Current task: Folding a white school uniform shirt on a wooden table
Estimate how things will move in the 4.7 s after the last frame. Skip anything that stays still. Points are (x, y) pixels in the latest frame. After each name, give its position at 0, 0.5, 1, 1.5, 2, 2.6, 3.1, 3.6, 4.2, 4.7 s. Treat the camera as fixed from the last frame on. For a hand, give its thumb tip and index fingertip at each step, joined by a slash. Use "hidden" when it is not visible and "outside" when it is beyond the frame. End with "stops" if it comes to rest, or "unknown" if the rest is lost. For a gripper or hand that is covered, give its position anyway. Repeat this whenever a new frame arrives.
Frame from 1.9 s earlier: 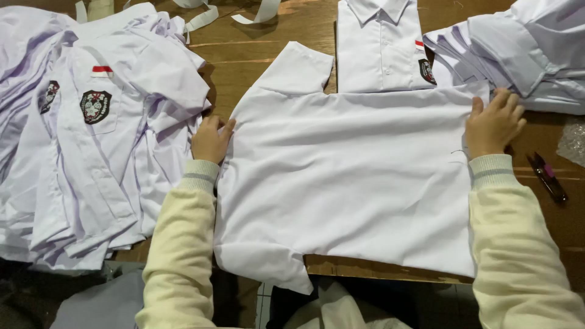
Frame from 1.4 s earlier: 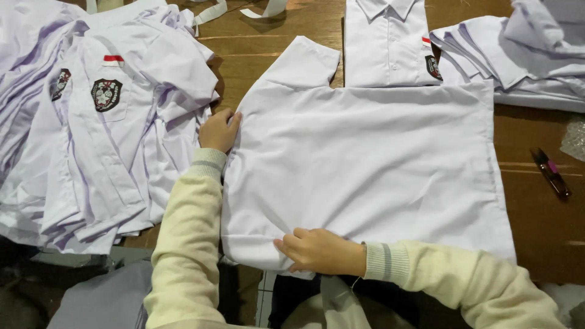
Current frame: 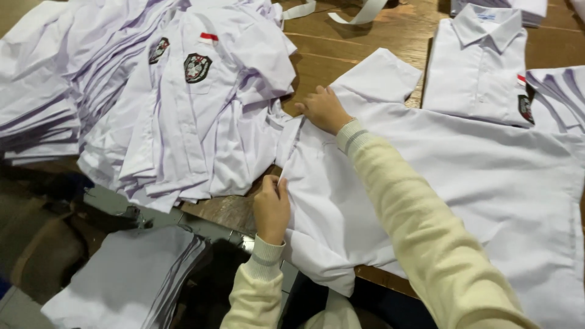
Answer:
white short-sleeved school uniform shirt: (416, 196) (413, 192) (410, 191) (413, 189) (413, 191) (413, 185) stops
left hand: (283, 180)/(278, 182) (284, 186)/(281, 188) (302, 183)/(285, 168) (343, 216)/(311, 177) (330, 207)/(314, 176) (330, 213)/(306, 182) (312, 167)/(303, 152) (329, 151)/(318, 127) (322, 129)/(315, 121) (321, 130)/(316, 111)
right hand: (295, 106)/(305, 107) (299, 102)/(310, 105) (303, 93)/(308, 78) (308, 102)/(323, 79) (337, 77)/(347, 58) (306, 106)/(314, 86) (326, 89)/(332, 69) (319, 99)/(328, 80) (320, 98)/(328, 78) (321, 95)/(335, 75)

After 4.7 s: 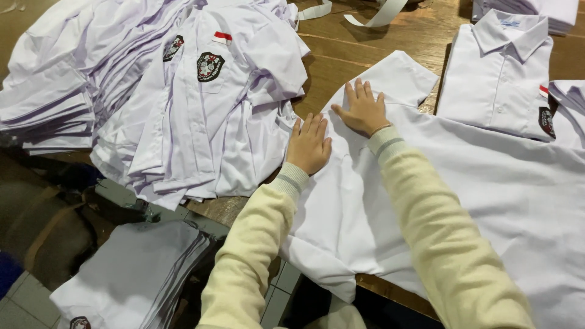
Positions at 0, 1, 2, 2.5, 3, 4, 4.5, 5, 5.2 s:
white short-sleeved school uniform shirt: (424, 196) (422, 196) (426, 203) (432, 214) (430, 210) stops
left hand: (330, 140)/(326, 120) (327, 132)/(332, 111) (324, 186)/(321, 161) (337, 211)/(325, 176) (338, 217)/(327, 181) (366, 295)/(361, 289) (365, 288)/(355, 282) (363, 299)/(356, 279) (351, 286)/(353, 280)
right hand: (332, 104)/(347, 84) (374, 72)/(382, 57) (359, 185)/(364, 152) (452, 244)/(475, 215) (528, 301)/(568, 285) outside outside outside outside

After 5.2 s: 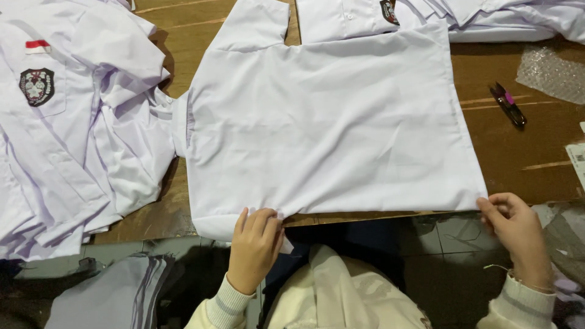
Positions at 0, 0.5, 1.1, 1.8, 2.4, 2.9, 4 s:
white short-sleeved school uniform shirt: (324, 126) (325, 128) (322, 132) (319, 134) (322, 136) (327, 138) (328, 136)
left hand: (280, 227)/(278, 221) (276, 227)/(276, 227) (288, 206)/(290, 194) (256, 192)/(249, 162) (242, 129)/(218, 105) (196, 56)/(189, 54) (207, 51)/(198, 52)
right hand: (480, 200)/(483, 205) (494, 196)/(496, 204) (449, 183)/(474, 156) (437, 176)/(447, 139) (408, 116)/(423, 90) (453, 22)/(458, 18) (438, 19)/(454, 25)

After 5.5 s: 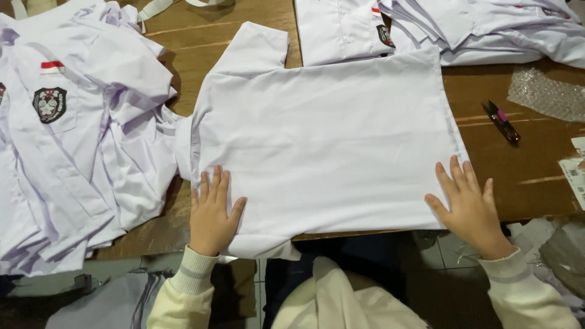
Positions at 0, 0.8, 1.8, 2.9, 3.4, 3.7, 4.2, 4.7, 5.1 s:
white short-sleeved school uniform shirt: (322, 148) (323, 149) (325, 145) (319, 127) (318, 126) (319, 126) (319, 122) (319, 122) (320, 116)
left hand: (243, 199)/(226, 171) (189, 257)/(172, 261) (212, 258)/(191, 226) (192, 179)/(181, 196) (206, 159)/(199, 178) (202, 185)/(202, 179) (196, 157)/(194, 158) (204, 151)/(200, 155) (199, 157)/(187, 136)
right hand: (427, 196)/(438, 165) (469, 235)/(465, 203) (487, 226)/(465, 209) (478, 159)/(479, 165) (455, 140)/(465, 151) (465, 170)/(469, 157) (465, 137)/(471, 149) (452, 138)/(465, 141) (454, 140)/(479, 125)

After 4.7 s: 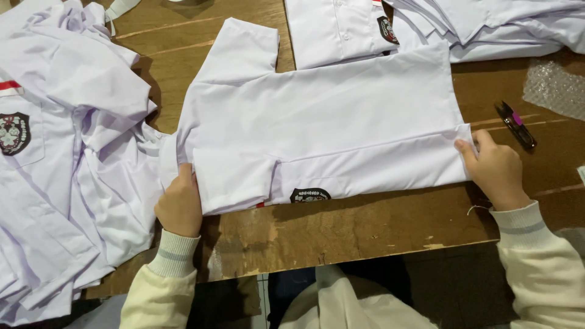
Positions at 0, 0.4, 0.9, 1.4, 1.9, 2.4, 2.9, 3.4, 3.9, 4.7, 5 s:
white short-sleeved school uniform shirt: (316, 133) (317, 133) (312, 132) (312, 135) (315, 135) (315, 138) (316, 134) (320, 138) (319, 149) stops
left hand: (191, 173)/(186, 177) (183, 189)/(167, 168) (311, 215)/(314, 182) (312, 223)/(320, 191) (294, 206)/(293, 174) (221, 220)/(235, 192) (191, 201)/(207, 186) (184, 210)/(206, 194) (237, 205)/(239, 184) (303, 185)/(305, 175) (296, 173)/(289, 172)
right hand: (461, 144)/(475, 146) (465, 150)/(493, 133) (409, 169)/(432, 135) (411, 171)/(430, 137) (412, 168)/(430, 133) (461, 187)/(444, 165) (478, 165)/(459, 152) (512, 160)/(483, 148) (434, 185)/(438, 150) (405, 167)/(403, 149) (411, 156)/(414, 146)

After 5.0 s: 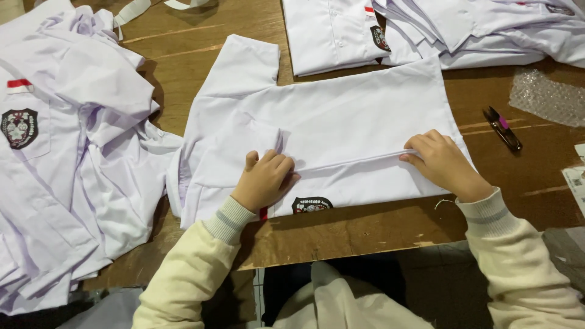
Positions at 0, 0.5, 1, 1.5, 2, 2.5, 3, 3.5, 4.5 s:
left hand: (295, 173)/(287, 171) (307, 186)/(308, 183) (307, 198)/(313, 171) (306, 200)/(312, 170) (209, 180)/(196, 181) (194, 179)/(195, 178) (200, 196)/(186, 203) (242, 200)/(228, 174) (228, 135)/(212, 140)
right hand: (405, 159)/(409, 149) (357, 188)/(354, 163) (355, 207)/(347, 171) (434, 175)/(442, 143) (435, 173)/(443, 141) (434, 173)/(441, 142) (435, 174)/(440, 143) (388, 189)/(388, 153) (300, 151)/(303, 153)

